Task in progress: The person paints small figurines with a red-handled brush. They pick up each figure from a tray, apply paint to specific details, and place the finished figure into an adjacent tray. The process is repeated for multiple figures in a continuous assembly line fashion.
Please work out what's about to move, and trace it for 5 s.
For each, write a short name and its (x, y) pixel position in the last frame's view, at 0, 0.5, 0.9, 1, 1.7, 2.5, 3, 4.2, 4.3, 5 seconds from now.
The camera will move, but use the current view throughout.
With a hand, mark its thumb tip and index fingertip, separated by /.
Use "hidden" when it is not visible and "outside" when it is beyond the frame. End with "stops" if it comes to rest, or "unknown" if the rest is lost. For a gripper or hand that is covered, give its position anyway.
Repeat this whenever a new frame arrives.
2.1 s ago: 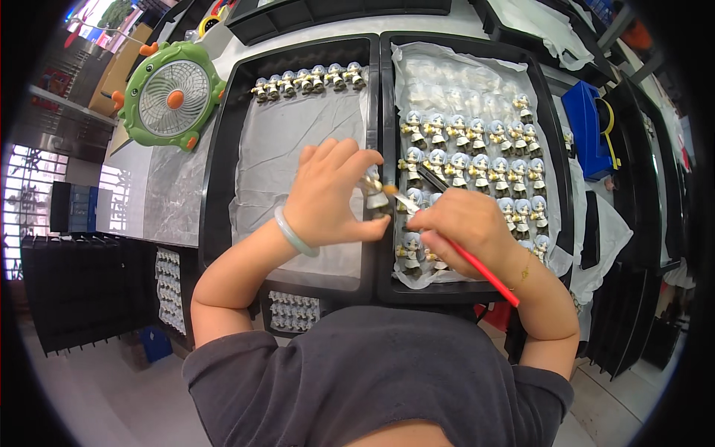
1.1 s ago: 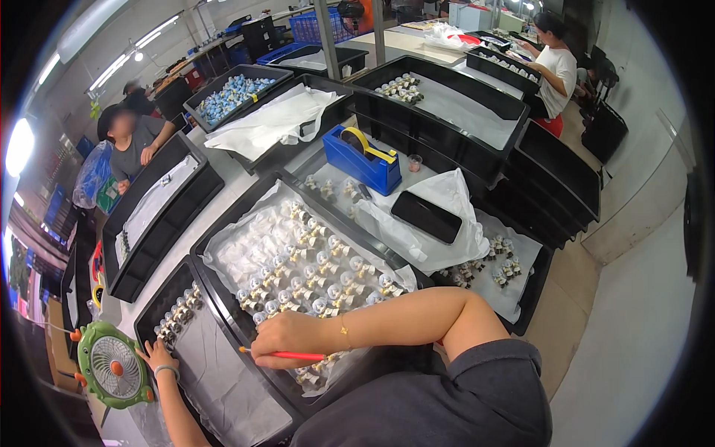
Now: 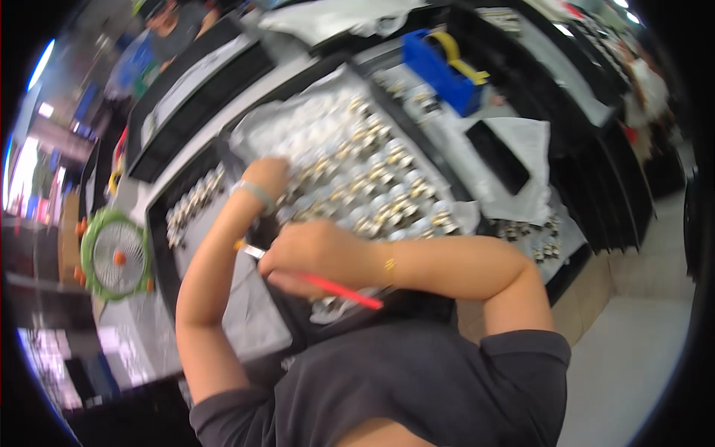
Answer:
red-handled paintbrush: (309, 277) (317, 245) (315, 238) (315, 237) (314, 240) (315, 242) (317, 247) (314, 279) (311, 270) (311, 261)
blue-haired figurine: hidden (166, 244) (166, 244) (166, 244) (166, 244) (182, 237) (180, 241) stops
blue-haired figurine: (263, 206) (229, 239) (241, 275) (251, 274) (257, 259) (184, 237) stops
blue-haired figurine: (359, 108) (359, 108) (359, 108) (359, 108) (359, 108) (359, 108) (359, 108) (359, 108) (359, 108) (290, 131)
left hand: (286, 177)/(284, 170) (210, 263)/(230, 207) (247, 313)/(224, 235) (258, 305)/(229, 242) (263, 279)/(236, 239) (187, 245)/(171, 222) (181, 260)/(176, 232) (270, 165)/(273, 146) (323, 135)/(326, 120) (280, 129)/(294, 108)
right hand: (278, 280)/(271, 270) (301, 248)/(281, 243) (301, 240)/(287, 234) (300, 239)/(287, 235) (301, 244)/(286, 238) (300, 242)/(286, 240) (300, 247)/(283, 245) (285, 279)/(276, 271) (284, 272)/(273, 264) (290, 265)/(270, 255)

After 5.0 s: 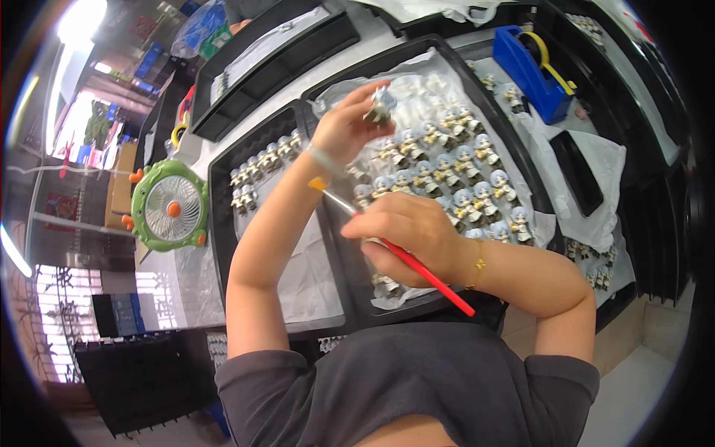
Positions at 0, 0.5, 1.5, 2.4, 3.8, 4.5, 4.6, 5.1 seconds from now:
red-handled paintbrush: (393, 247) (399, 228) (400, 223) (398, 235) (398, 219) (396, 224) (394, 231) (391, 246)
blue-haired figurine: (381, 106) (294, 246) (263, 191) (254, 192) stops
blue-haired figurine: (355, 171) (355, 171) (355, 171) hidden (305, 251) (302, 215) (273, 186) (264, 187)
left hand: (370, 103)/(384, 84) (306, 292)/(305, 201) (283, 209)/(260, 179) (351, 155)/(350, 147) (325, 271)/(308, 223) (319, 229)/(300, 200) (289, 201)/(272, 176) (339, 148)/(341, 126)
right hand: (368, 246)/(352, 234) (387, 235)/(364, 220) (383, 225)/(365, 216) (376, 237)/(361, 227) (385, 222)/(367, 211) (383, 227)/(363, 216) (378, 230)/(360, 223) (373, 245)/(358, 236)

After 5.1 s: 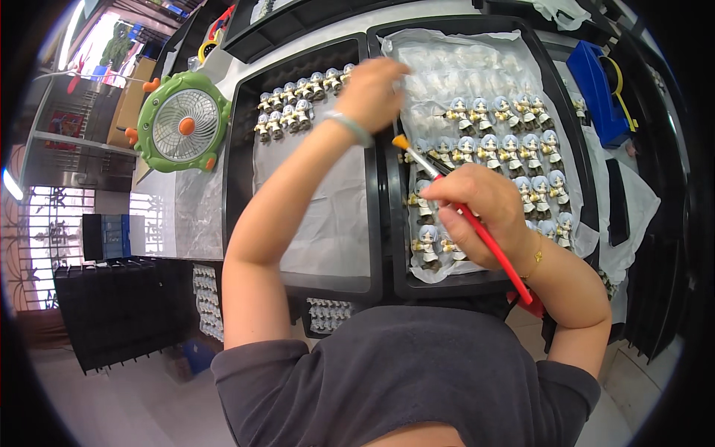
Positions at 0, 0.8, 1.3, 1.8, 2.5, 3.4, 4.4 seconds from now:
red-handled paintbrush: (467, 215) (494, 199) (498, 183) (500, 181) (468, 209) (483, 204) (481, 187)
blue-haired figurine: (458, 113) (376, 182) (370, 194) (371, 186) (318, 111) stops
blue-haired figurine: (480, 113) (480, 113) (480, 113) (480, 113) (480, 113) (385, 136) (358, 188)
left hand: (399, 94)/(408, 72) (368, 224)/(388, 135) (362, 233)/(372, 146) (376, 210)/(374, 152) (317, 124)/(320, 89) (387, 144)/(394, 106) (367, 218)/(358, 162)
right hand: (443, 207)/(436, 193) (472, 194)/(459, 176) (477, 177)/(461, 160) (479, 176)/(463, 160) (440, 203)/(433, 187) (461, 203)/(448, 182) (461, 185)/(447, 167)

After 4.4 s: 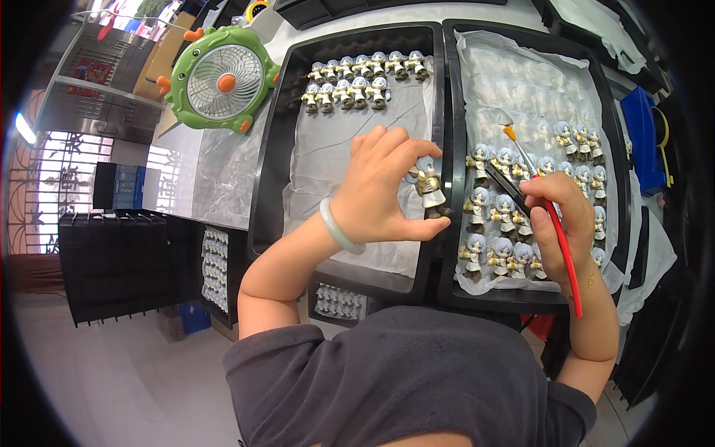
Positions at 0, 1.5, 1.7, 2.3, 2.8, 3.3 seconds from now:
red-handled paintbrush: (553, 215) (550, 233) (552, 220) (557, 222) (561, 211) (550, 165)
blue-haired figurine: (429, 186) (399, 90) stops
blue-haired figurine: (564, 137) (564, 137) (547, 140) (430, 164) (426, 182) (424, 173)
left hand: (429, 218)/(434, 157) (556, 107)/(555, 88) (567, 133)/(547, 115) (421, 215)/(444, 115) (420, 226)/(430, 123) (424, 214)/(431, 132)
right hand: (534, 208)/(527, 187) (530, 221)/(531, 201) (533, 200)/(536, 177) (537, 210)/(536, 191) (543, 199)/(535, 181) (549, 159)/(547, 132)

